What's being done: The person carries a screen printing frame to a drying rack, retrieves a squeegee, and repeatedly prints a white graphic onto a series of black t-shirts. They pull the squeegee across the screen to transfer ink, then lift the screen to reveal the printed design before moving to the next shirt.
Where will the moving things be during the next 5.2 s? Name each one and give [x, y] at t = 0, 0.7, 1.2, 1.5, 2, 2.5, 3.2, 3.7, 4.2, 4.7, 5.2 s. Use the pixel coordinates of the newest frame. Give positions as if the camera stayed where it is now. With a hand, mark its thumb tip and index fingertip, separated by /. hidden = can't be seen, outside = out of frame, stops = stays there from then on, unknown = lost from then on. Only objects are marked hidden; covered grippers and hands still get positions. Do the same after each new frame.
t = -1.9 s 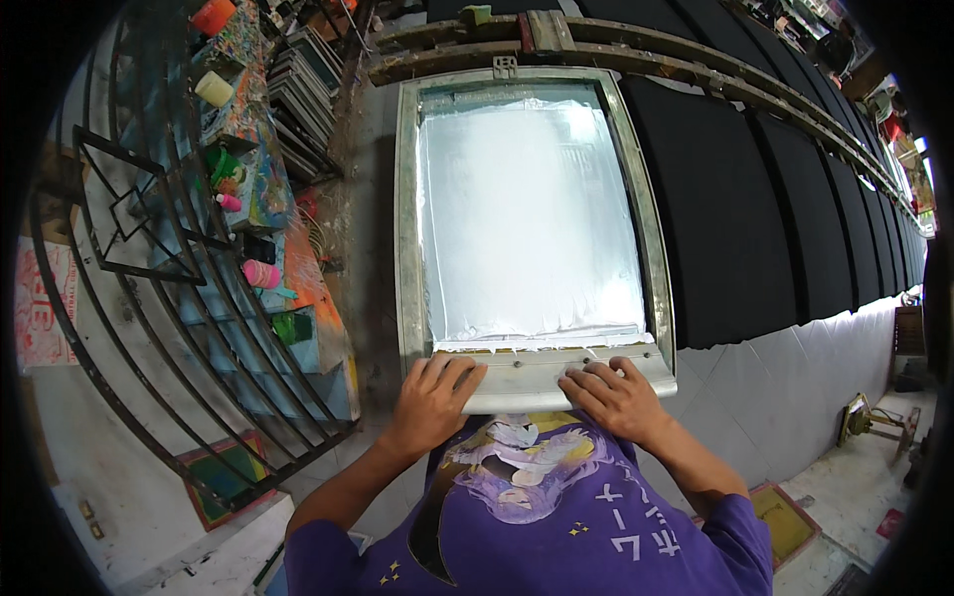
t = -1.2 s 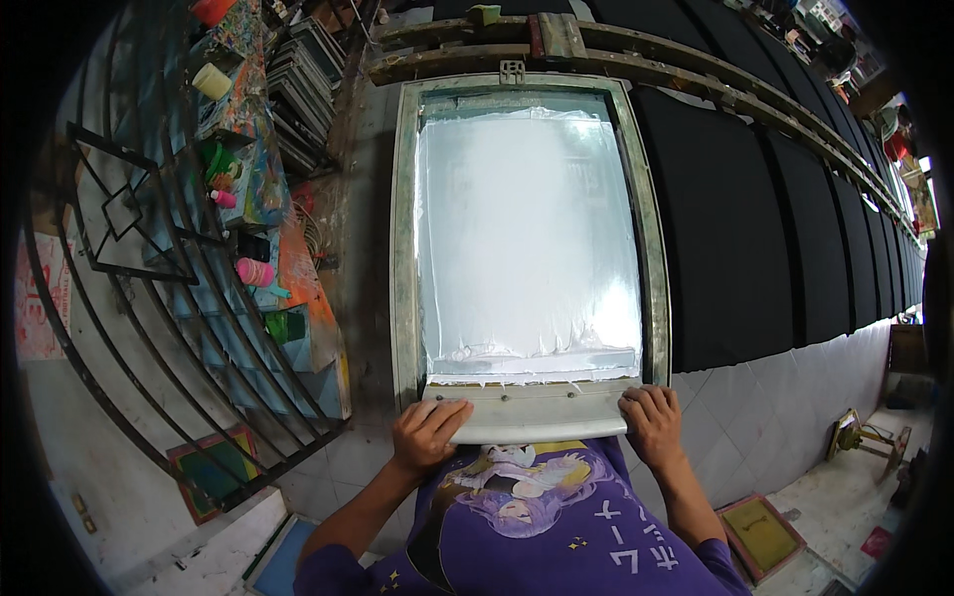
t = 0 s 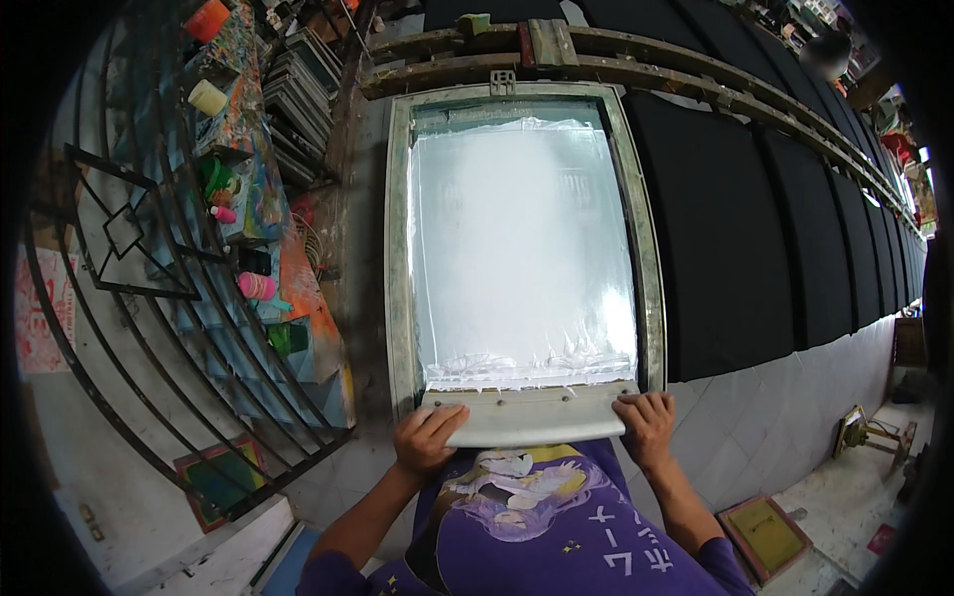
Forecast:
aluminium-handled squeegee: [528, 416] [530, 373] [518, 197] [515, 117] [535, 409] [531, 406] [527, 433] [522, 424] [520, 425] [529, 422] [530, 427]
left hand: [461, 434]/[465, 410] [449, 383]/[464, 359] [437, 210]/[456, 189] [442, 137]/[438, 116] [448, 430]/[462, 402] [458, 426]/[468, 402] [461, 451]/[465, 432] [360, 414]/[357, 393] [388, 406]/[388, 392] [452, 442]/[467, 415] [453, 437]/[466, 418]
right hand: [621, 418]/[617, 410] [621, 365]/[618, 355] [605, 193]/[600, 189] [598, 125]/[589, 96] [639, 405]/[628, 392] [621, 403]/[616, 390] [616, 428]/[611, 419] [614, 422]/[613, 412] [615, 423]/[614, 412] [620, 417]/[616, 408] [617, 425]/[612, 415]

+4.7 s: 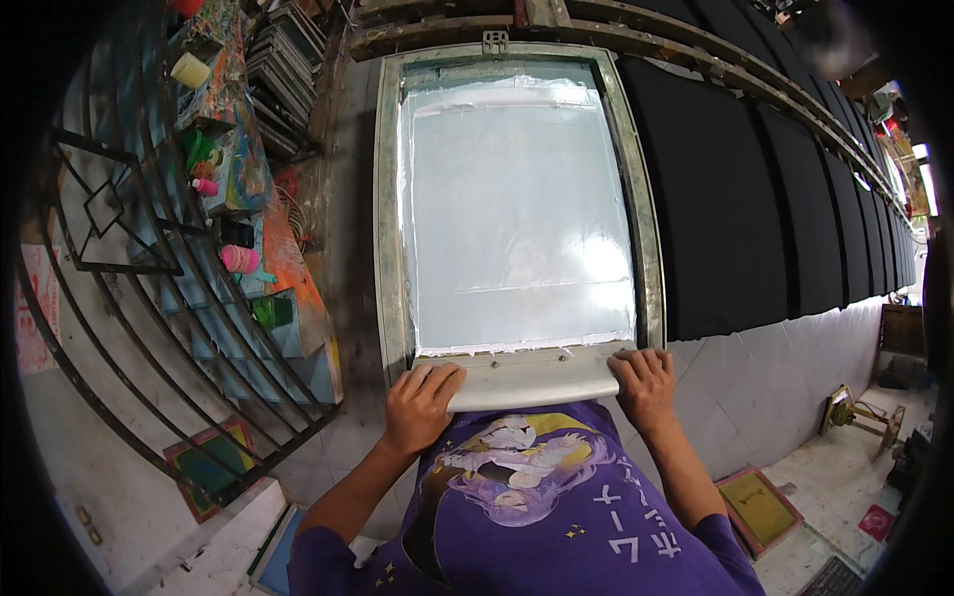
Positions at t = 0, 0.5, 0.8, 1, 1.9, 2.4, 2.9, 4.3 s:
aluminium-handled squeegee: [525, 378] [526, 384] [527, 338] [521, 254] [522, 179] [525, 374] [525, 370] [617, 435]
metal screen printing frame: [516, 206] [516, 206] [516, 206] [516, 206] [516, 206] [516, 206] [518, 203] [672, 255]
left hand: [446, 401]/[462, 371] [448, 396]/[461, 375] [441, 345]/[457, 322] [430, 271]/[454, 239] [424, 195]/[426, 170] [447, 403]/[465, 379] [385, 356]/[387, 369] [534, 375]/[526, 356]
right hand: [620, 371]/[615, 362] [616, 380]/[611, 370] [611, 329]/[608, 317] [609, 244]/[603, 235] [627, 191]/[627, 179] [613, 387]/[602, 363] [655, 330]/[666, 320] [759, 412]/[747, 400]

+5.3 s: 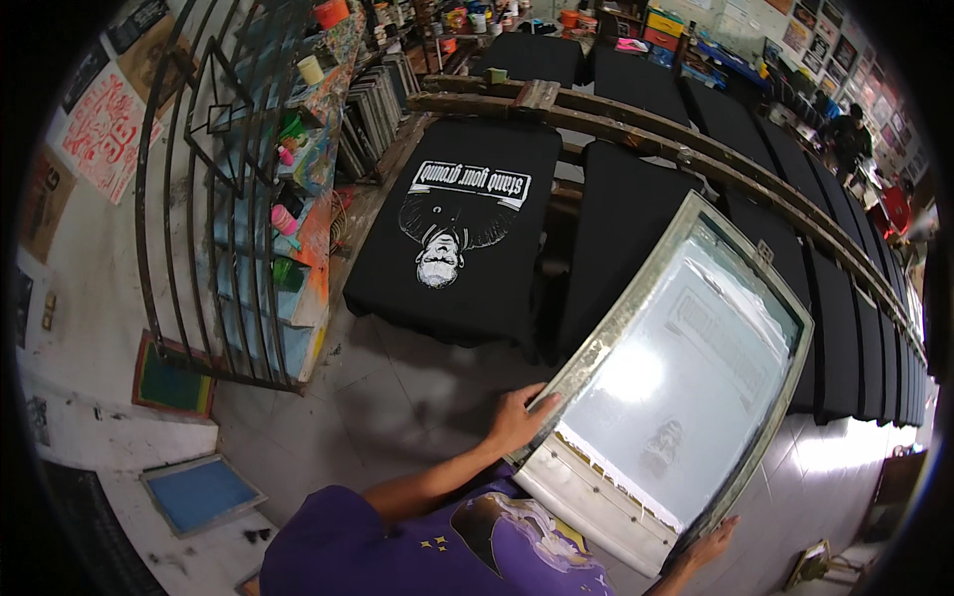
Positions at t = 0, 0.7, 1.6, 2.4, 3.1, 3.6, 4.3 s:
aluminium-handled squeegee: [596, 504] [614, 402] [627, 394] [634, 383] [636, 366] [639, 369] [644, 365]
metal screen printing frame: [678, 375] [629, 274] [642, 272] [630, 273] [652, 263] stops
left hand: [554, 397]/[549, 386] [527, 325]/[521, 327] [543, 314]/[530, 320] [532, 311]/[518, 306] [625, 371]/[619, 332] [600, 363]/[604, 344] [592, 345]/[603, 334]
right hand: [733, 519]/[733, 516] [739, 354]/[724, 375] [740, 350]/[730, 361] [699, 399]/[717, 363] [694, 395]/[695, 370] [701, 378]/[703, 368] [712, 372]/[710, 366]

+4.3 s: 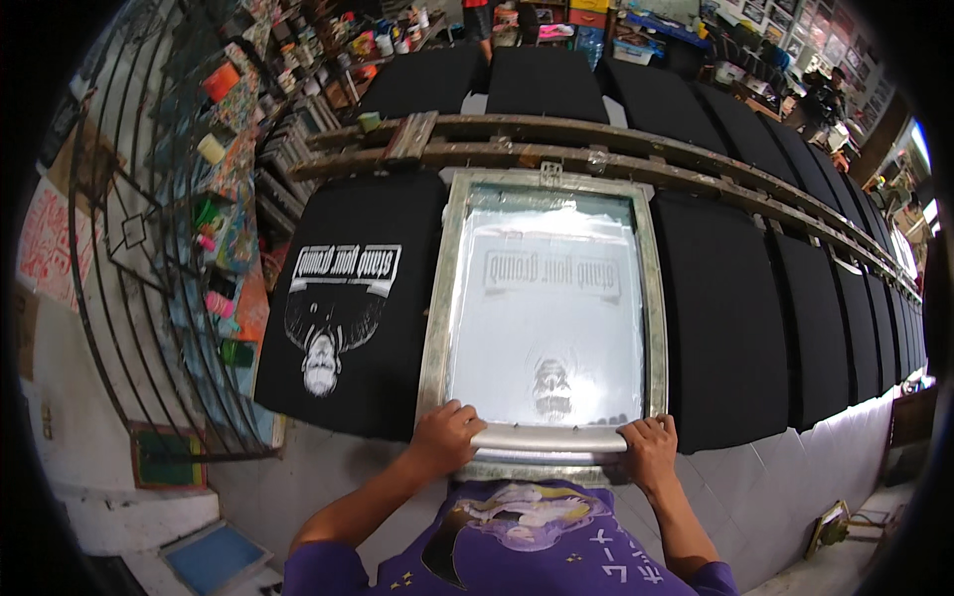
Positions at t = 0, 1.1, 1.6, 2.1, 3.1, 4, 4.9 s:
aluminium-handled squeegee: [546, 438] [553, 217] [560, 289] [542, 469] [540, 468] [544, 440] [560, 212]
left hand: [470, 436]/[481, 424] [504, 224]/[496, 205] [494, 285]/[496, 277] [472, 468]/[487, 452] [482, 477]/[480, 458] [468, 438]/[485, 418] [502, 224]/[495, 206]
right hand: [629, 437]/[625, 433] [610, 228]/[615, 217] [630, 290]/[628, 283] [624, 470]/[621, 461] [623, 475]/[620, 464] [622, 438]/[619, 427] [628, 237]/[628, 214]

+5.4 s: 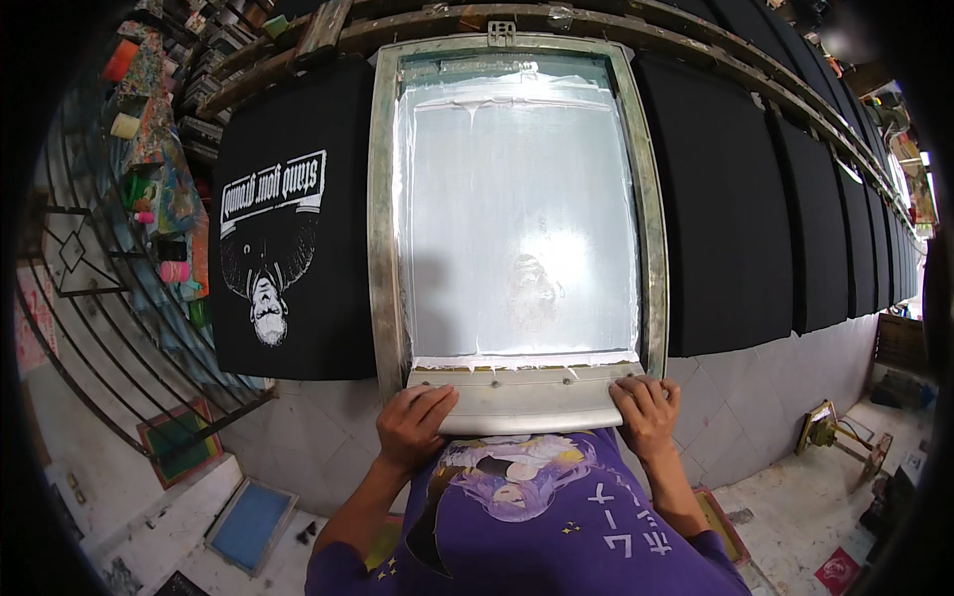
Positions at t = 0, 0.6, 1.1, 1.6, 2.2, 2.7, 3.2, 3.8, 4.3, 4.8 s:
aluminium-handled squeegee: [528, 399] [533, 317] [524, 363] [522, 141] [522, 292] [523, 383] [525, 370] [527, 365] [664, 419] [713, 410]
metal screen printing frame: [517, 209] [517, 209] [517, 209] [517, 209] [517, 209] [517, 209] [519, 201] [519, 190] [693, 245] [728, 260]
left hand: [442, 414]/[455, 393] [432, 331]/[446, 315] [442, 379]/[453, 355] [444, 147]/[447, 131] [427, 309]/[424, 289] [463, 413]/[457, 389] [387, 359]/[391, 364] [384, 307]/[386, 310] [589, 362]/[580, 350] [663, 358]/[650, 348]
right hand: [620, 401]/[616, 386] [633, 334]/[626, 322] [608, 369]/[608, 351] [604, 149]/[605, 130] [624, 298]/[619, 274] [602, 412]/[596, 384] [654, 332]/[668, 324] [672, 285]/[665, 282] [782, 380]/[764, 378] [803, 368]/[794, 361]

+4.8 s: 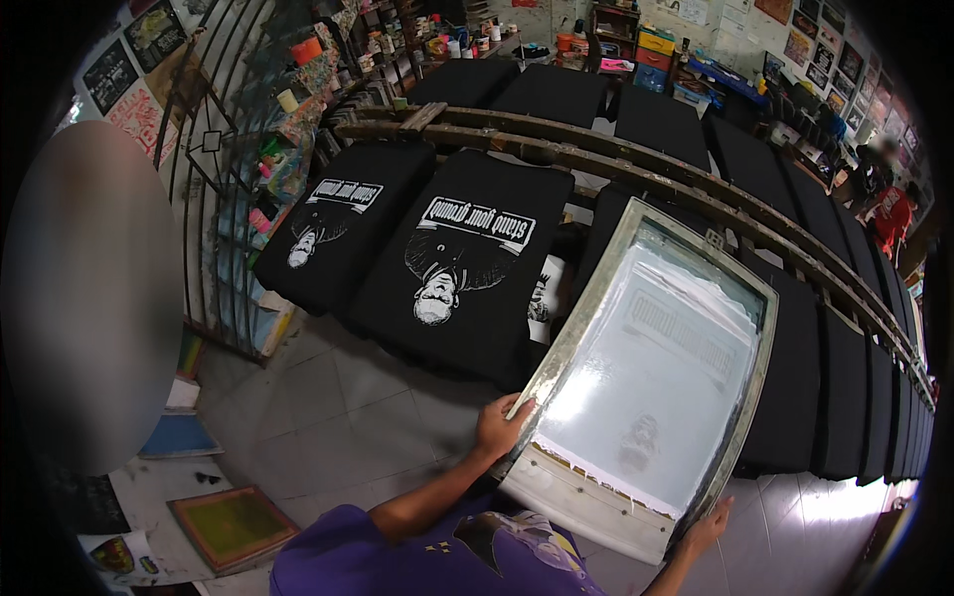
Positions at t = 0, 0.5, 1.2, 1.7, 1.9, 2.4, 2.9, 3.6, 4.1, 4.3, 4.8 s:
aluminium-handled squeegee: [589, 505] [604, 450] [602, 442] [609, 444] [605, 446] [606, 437] [604, 429] [627, 410] [630, 412] [654, 315] [657, 247]
metal screen printing frame: [656, 372] [635, 323] [630, 321] [632, 324] [631, 325] [625, 319] [628, 320] [643, 313] stops
left hand: [530, 402]/[527, 396] [526, 361]/[518, 355] [520, 352]/[509, 343] [531, 354]/[518, 346] [530, 355]/[516, 347] [531, 350]/[517, 346] [528, 344]/[515, 343] [570, 401]/[586, 378] [566, 388]/[583, 374] [594, 290]/[605, 280] [621, 234]/[613, 218]
right hand: [726, 501]/[720, 499] [739, 418]/[723, 423] [733, 409]/[720, 418] [737, 415]/[723, 421] [732, 417]/[722, 418] [710, 419]/[730, 407] [642, 474]/[655, 456] [687, 432]/[692, 419] [688, 433]/[696, 417] [713, 339]/[717, 325] [702, 268]/[707, 259]

